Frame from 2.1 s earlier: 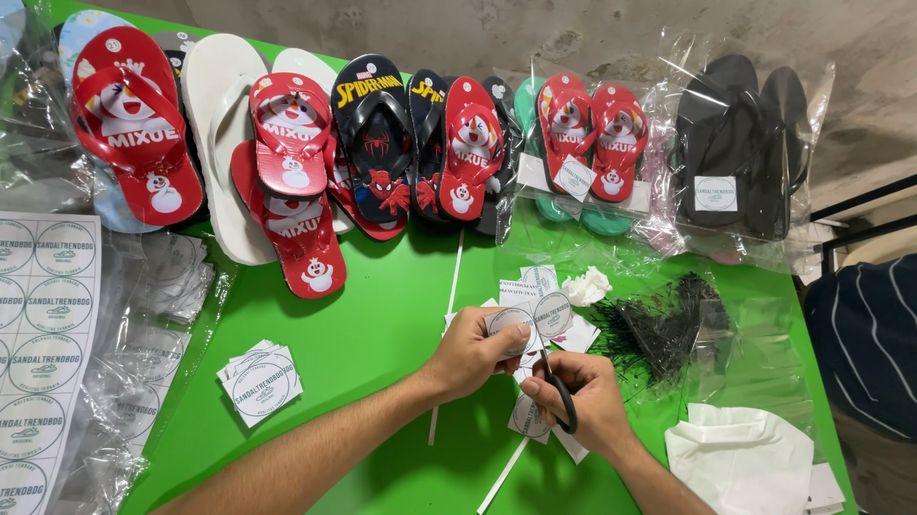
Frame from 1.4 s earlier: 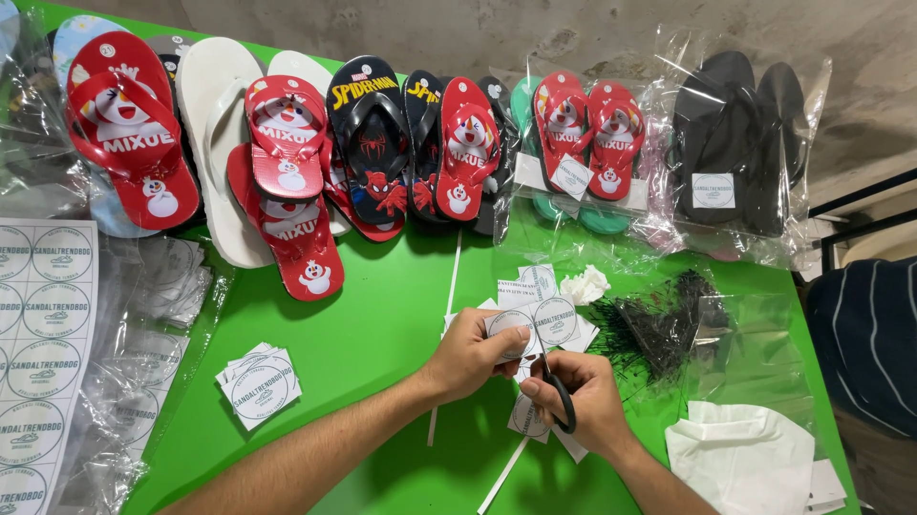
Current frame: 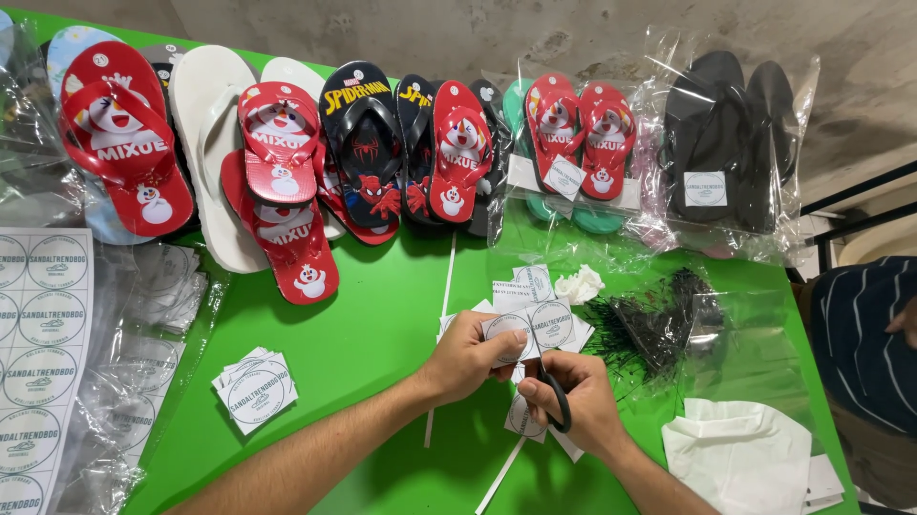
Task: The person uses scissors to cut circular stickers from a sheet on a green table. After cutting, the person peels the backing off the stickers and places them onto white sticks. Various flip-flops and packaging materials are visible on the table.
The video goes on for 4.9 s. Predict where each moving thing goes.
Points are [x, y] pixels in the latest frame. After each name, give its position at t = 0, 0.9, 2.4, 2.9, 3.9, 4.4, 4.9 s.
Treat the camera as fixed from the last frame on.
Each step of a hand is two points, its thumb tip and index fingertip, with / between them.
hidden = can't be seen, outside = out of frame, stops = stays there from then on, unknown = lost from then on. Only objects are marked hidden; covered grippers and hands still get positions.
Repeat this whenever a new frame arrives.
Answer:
black-handled scissors: [545, 373] [544, 373] [544, 368] [596, 342] [621, 412] [620, 426] [624, 427]
round-logo paper sticker: [507, 335] [508, 336] [511, 341] [503, 328] [484, 319] stops
round-logo paper sticker: [550, 323] [551, 325] hidden [534, 368] stops
left hand: [524, 338]/[503, 360] [525, 338]/[506, 363] [528, 342]/[503, 370] [528, 334]/[508, 367] [490, 335]/[508, 283] [493, 339]/[512, 297] [495, 336]/[508, 297]
right hand: [518, 385]/[529, 399] [516, 382]/[527, 397] [517, 378]/[513, 377] [567, 349]/[591, 339] [601, 433]/[622, 407] [605, 448]/[622, 417] [628, 448]/[623, 420]

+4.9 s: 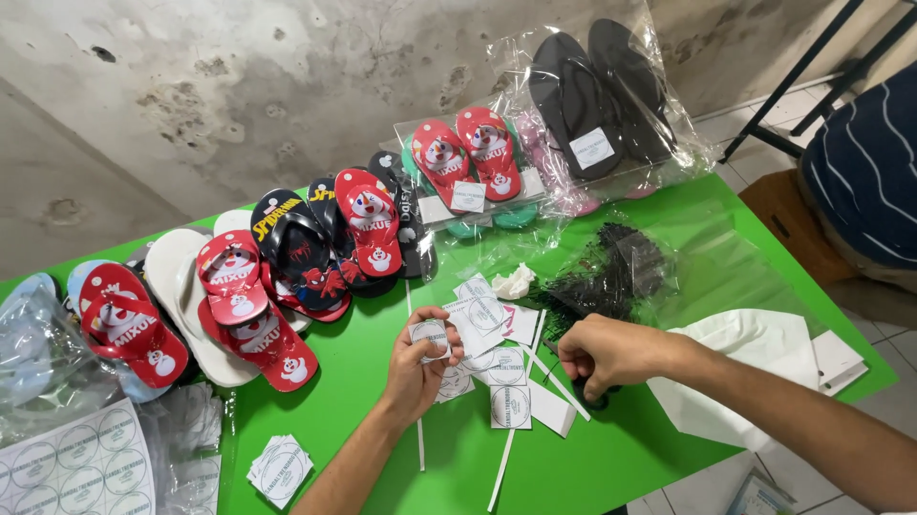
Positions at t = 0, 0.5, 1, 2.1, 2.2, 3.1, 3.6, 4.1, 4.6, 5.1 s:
black-handled scissors: [585, 383] [545, 386] stops
round-logo paper sticker: [428, 339] [426, 336] [425, 333] [433, 334] [435, 332] [418, 329] [425, 336] [431, 344] [414, 328] [407, 332]
round-logo paper sticker: [502, 366] [502, 366] [477, 341] [462, 335] [460, 330] hidden hidden hidden hidden hidden
round-logo paper sticker: [510, 406] [510, 406] [510, 406] [510, 406] [510, 406] [507, 411] [454, 322] hidden hidden hidden
left hand: [443, 351]/[442, 315] [435, 340]/[440, 305] [419, 323]/[442, 300] [419, 321]/[452, 292] [423, 323]/[454, 294] [404, 314]/[430, 297] [408, 314]/[437, 303] [428, 319]/[458, 301] [419, 322]/[425, 303] [412, 335]/[414, 314]
right hand: [591, 400]/[580, 378] [514, 345]/[520, 327] [480, 334]/[471, 330] [459, 322]/[464, 316] [463, 320]/[473, 320] [492, 422]/[487, 395] [449, 336]/[445, 321] [453, 336]/[442, 331] [454, 328]/[450, 321] [456, 344]/[454, 337]

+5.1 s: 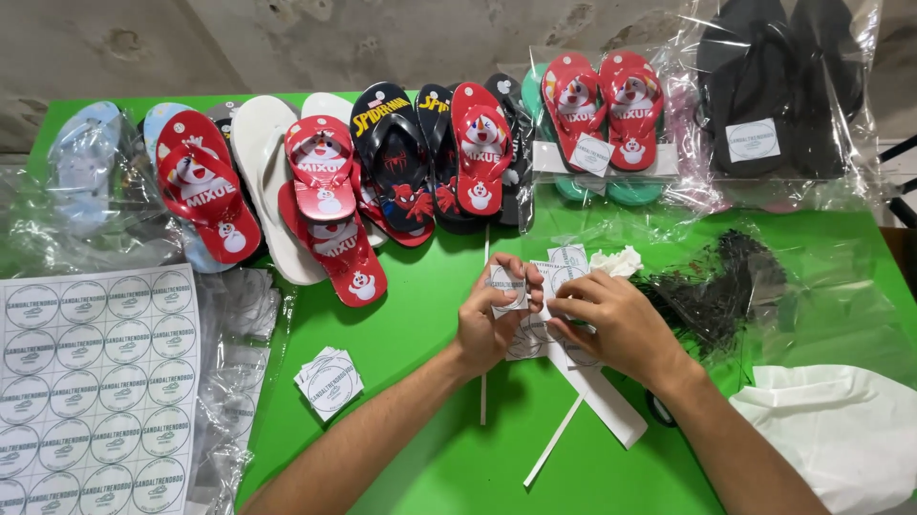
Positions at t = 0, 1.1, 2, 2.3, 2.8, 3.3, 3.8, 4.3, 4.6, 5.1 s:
round-logo paper sticker: [506, 289] [507, 293] [526, 294] [535, 310] [533, 313] [526, 302] [511, 293] [508, 291] [525, 301] [538, 318]
left hand: [512, 295]/[517, 272] [503, 267]/[521, 272] [529, 315]/[554, 257] [545, 300]/[577, 269] [541, 297]/[565, 290] [524, 264]/[566, 278] [497, 256]/[544, 263] [508, 263]/[531, 274] [524, 267]/[553, 287] [543, 281]/[571, 299]
right hand: [552, 317]/[550, 309] [580, 291]/[581, 306] [570, 293]/[584, 269] [558, 302]/[571, 293] [539, 343]/[549, 319] [588, 294]/[588, 287] [561, 305]/[590, 282] [608, 281]/[600, 275] [575, 309]/[571, 308] [546, 324]/[554, 320]

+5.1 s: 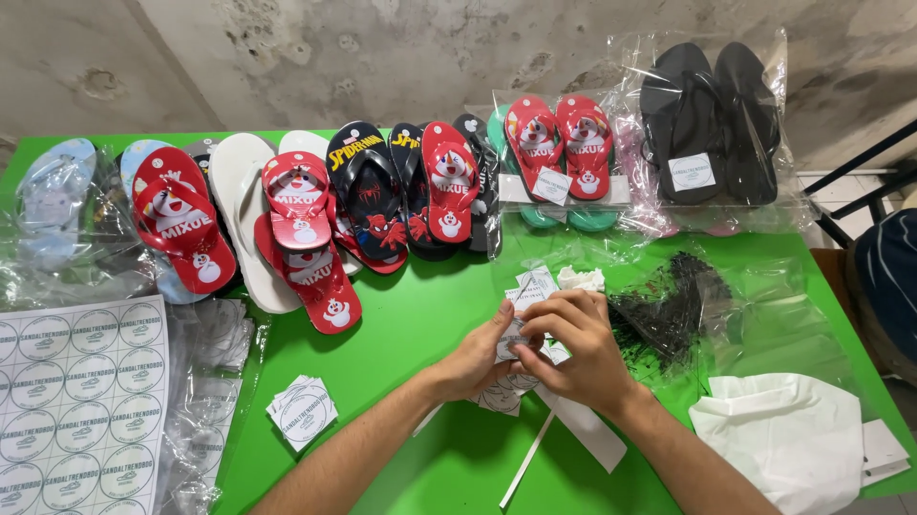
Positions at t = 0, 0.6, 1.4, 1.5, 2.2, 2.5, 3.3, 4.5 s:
round-logo paper sticker: [509, 338] [491, 315] [466, 302] [469, 302] [501, 317] [508, 335] [476, 310] [505, 326]
left hand: [511, 302]/[539, 319] [479, 279]/[524, 302] [472, 278]/[491, 289] [480, 281]/[492, 290] [518, 303]/[534, 315] [524, 313]/[549, 332] [482, 293]/[504, 306] [478, 293]/[517, 302]
right hand: [514, 341]/[521, 336] [567, 299]/[557, 296] [532, 315]/[532, 316] [538, 315]/[538, 321] [531, 316]/[527, 306] [524, 323]/[520, 326] [529, 315]/[535, 285] [524, 324]/[533, 317]

